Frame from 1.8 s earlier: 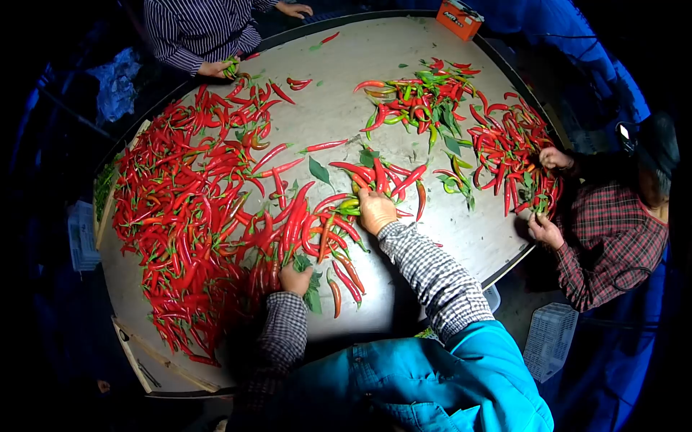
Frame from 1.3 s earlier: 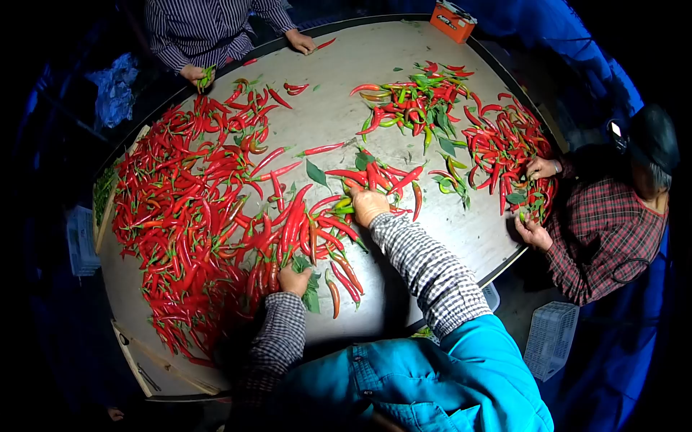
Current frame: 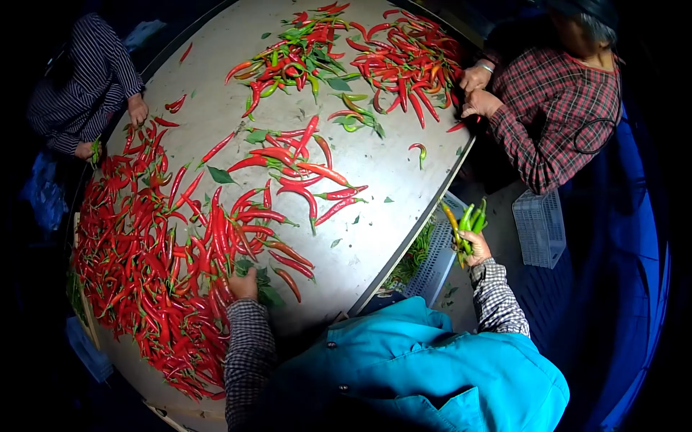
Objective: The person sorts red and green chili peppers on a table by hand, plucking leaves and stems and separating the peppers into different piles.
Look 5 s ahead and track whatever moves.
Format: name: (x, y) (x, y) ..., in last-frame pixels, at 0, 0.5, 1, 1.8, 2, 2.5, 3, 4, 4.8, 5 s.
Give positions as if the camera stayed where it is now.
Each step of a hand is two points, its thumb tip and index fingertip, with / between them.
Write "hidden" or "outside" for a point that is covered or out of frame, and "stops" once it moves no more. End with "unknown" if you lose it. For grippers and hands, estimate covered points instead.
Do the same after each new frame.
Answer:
bunch of green pepper leaves: (259, 284) (259, 283) (259, 282) (256, 280) (258, 280) (258, 280) (258, 283) (304, 290) (299, 287) (298, 287)
bunch of green and reddish chili peppers: hidden hidden hidden (349, 104) (351, 112) (346, 100) (349, 118) (300, 237) (308, 232) (308, 229)
left hand: (252, 268)/(247, 265) (251, 268)/(247, 264) (254, 269)/(242, 265) (251, 269)/(246, 265) (252, 267)/(248, 264) (252, 269)/(248, 265) (252, 269)/(247, 264) (298, 261)/(304, 250) (295, 262)/(295, 259) (290, 261)/(289, 258)
right hand: (460, 233)/(460, 225) (455, 232)/(457, 233) (416, 152)/(428, 145) (354, 113)/(356, 106) (352, 122)/(354, 112) (345, 102)/(351, 94) (343, 114)/(346, 113) (303, 233)/(293, 231) (306, 232)/(303, 232) (305, 229)/(299, 228)

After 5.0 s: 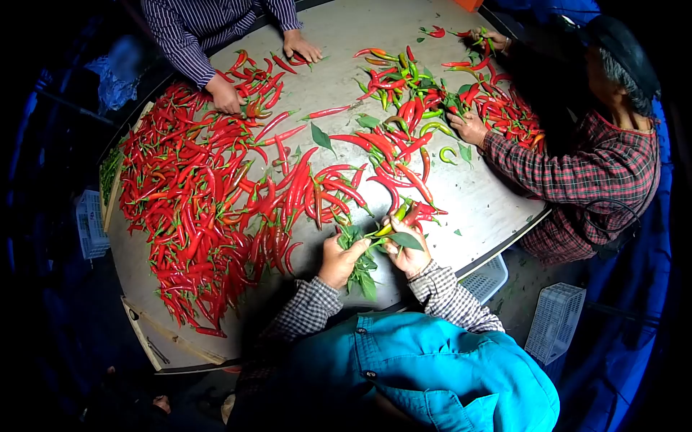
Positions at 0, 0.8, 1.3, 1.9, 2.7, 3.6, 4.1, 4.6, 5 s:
bunch of green pepper leaves: (360, 268) (356, 264) (362, 270) (319, 262) (315, 260) (317, 259) (370, 260) (336, 259) (328, 268)
bunch of green and reddish chili peppers: (397, 221) (402, 224) (396, 232) (451, 153) (428, 139) (468, 155) (436, 222) (415, 235) (428, 217)
leafy pepper sprig: hidden hidden hidden (452, 101) (452, 101) (456, 122) (416, 178) (373, 202) hidden
left hand: (366, 242)/(366, 239) (360, 238)/(368, 226) (368, 245)/(368, 246) (322, 247)/(320, 243) (319, 249)/(316, 240) (320, 247)/(317, 239) (384, 236)/(384, 218) (331, 232)/(343, 236) (321, 244)/(332, 242)
right hand: (395, 220)/(389, 218) (400, 222)/(399, 221) (394, 232)/(395, 228) (447, 156)/(453, 149) (426, 158)/(428, 146) (465, 144)/(464, 143) (430, 215)/(415, 205) (410, 244)/(393, 219) (428, 213)/(420, 200)

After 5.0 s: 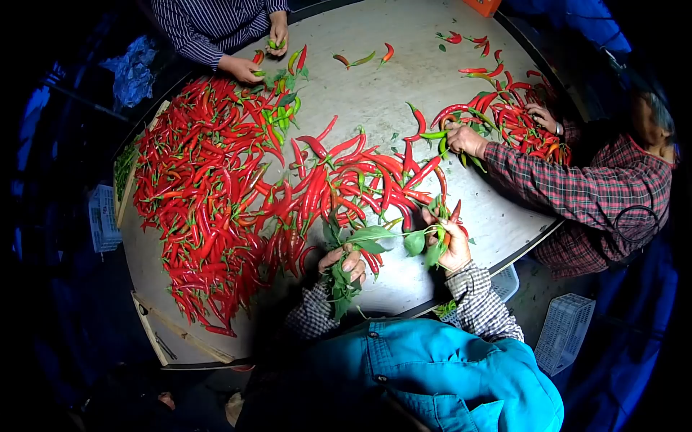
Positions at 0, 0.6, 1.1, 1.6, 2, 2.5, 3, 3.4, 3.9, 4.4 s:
bunch of green pepper leaves: (343, 275) (348, 277) (368, 280) (371, 283) (404, 269) (398, 281) (324, 287) stops
bunch of green and reddish chili peppers: (444, 227) (454, 234) (426, 241) (462, 231) (491, 277) (485, 300) hidden hidden hidden hidden
bunch of orange-green chili peppers: hidden hidden hidden hidden hidden hidden hidden hidden (381, 185) (423, 175)
left hand: (337, 251)/(347, 249) (337, 250)/(345, 250) (371, 262)/(382, 261) (383, 264)/(384, 262) (411, 278)/(402, 264) (407, 278)/(410, 270) (318, 279)/(326, 277) (322, 289)/(329, 282) (323, 286)/(328, 278) (332, 294)/(334, 285)
right hand: (444, 223)/(437, 210) (456, 223)/(454, 215) (426, 235)/(412, 226) (469, 217)/(460, 214) (496, 272)/(491, 259) (486, 299)/(488, 297) (467, 251)/(472, 241) (360, 188)/(362, 174) (379, 184)/(377, 180) (422, 181)/(423, 170)

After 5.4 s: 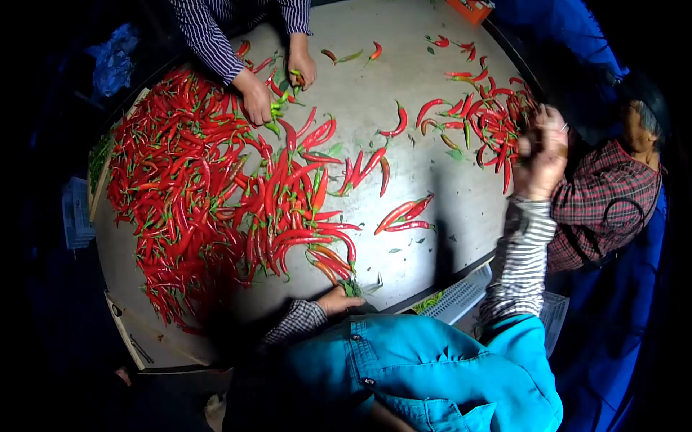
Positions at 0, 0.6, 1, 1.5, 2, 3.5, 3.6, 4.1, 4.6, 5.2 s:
bunch of green pepper leaves: (355, 292) (359, 287) (323, 281) (317, 280) (323, 273) (320, 278) stops
bunch of orange-green chili peppers: hidden (400, 207) (308, 224) (406, 164) (425, 134) (435, 142) (427, 140) (418, 161) (451, 189) (413, 190)
cluster of red chili peppers: (301, 194) (301, 194) (283, 193) (277, 185) (277, 185) hidden hidden hidden hidden hidden
pile of red chili peppers: (497, 121) (497, 121) (497, 121) (497, 121) (497, 121) (459, 108) (449, 109) (433, 121) stops
left hand: (364, 303)/(365, 297) (362, 288)/(364, 284) (323, 259)/(320, 252) (323, 263)/(320, 251) (324, 261)/(321, 250) (320, 262)/(320, 257) (321, 260)/(322, 256) (322, 258)/(320, 250) stops
right hand: (536, 126)/(525, 121) (401, 210)/(401, 196) (309, 224)/(307, 203) (407, 161)/(403, 157) (426, 134)/(428, 124) (439, 143)/(435, 128) (432, 141)/(426, 122) (423, 171)/(420, 164) (454, 180)/(451, 177) (420, 190)/(420, 181)

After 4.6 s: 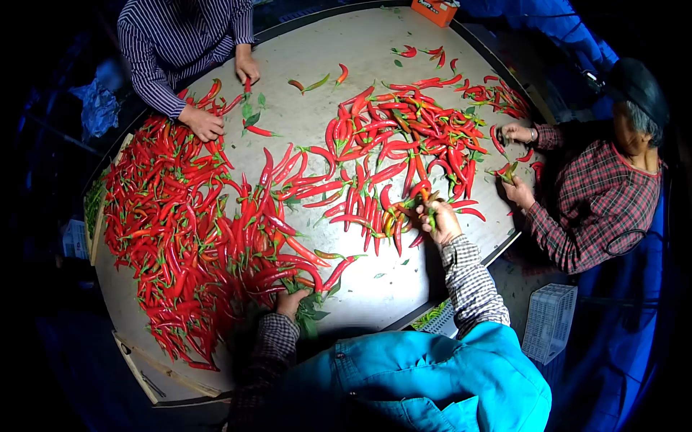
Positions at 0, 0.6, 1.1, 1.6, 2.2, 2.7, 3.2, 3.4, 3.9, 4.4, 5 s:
bunch of orange-green chili peppers: (427, 210) (390, 214) (406, 211) (418, 221) (385, 229) (394, 217) (424, 238) (424, 247) (413, 282) (490, 288) hidden
right hand: (428, 200)/(426, 197) (397, 213)/(396, 204) (409, 225)/(406, 216) (415, 228)/(412, 215) (395, 234)/(392, 220) (388, 231)/(390, 224) (420, 238)/(415, 237) (417, 252)/(415, 245) (414, 298)/(409, 287) (482, 296)/(476, 284) (488, 277)/(492, 274)

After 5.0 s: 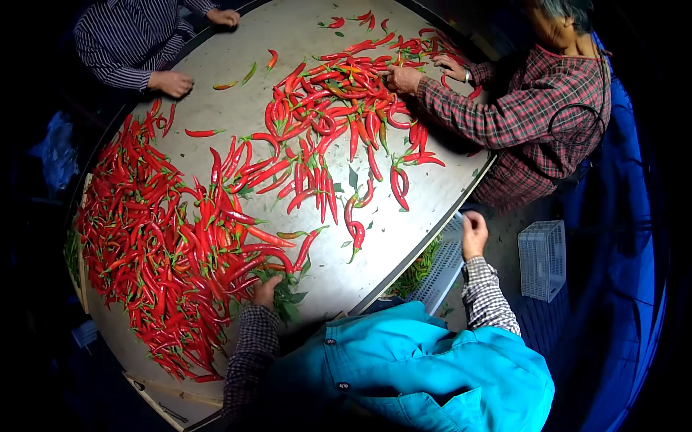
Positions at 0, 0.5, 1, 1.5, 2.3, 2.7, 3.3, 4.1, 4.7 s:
pile of red chili peppers: (335, 108) (335, 108) (335, 108) (335, 108) (319, 134) (331, 177) (323, 182) (297, 178) (297, 178)
right hand: (461, 220)/(465, 217) (390, 189)/(395, 172) (412, 163)/(411, 134) (348, 177)/(347, 159) (352, 137)/(357, 125) (360, 165)/(355, 155) (330, 213)/(320, 201) (265, 176)/(263, 168) (218, 267)/(208, 257)

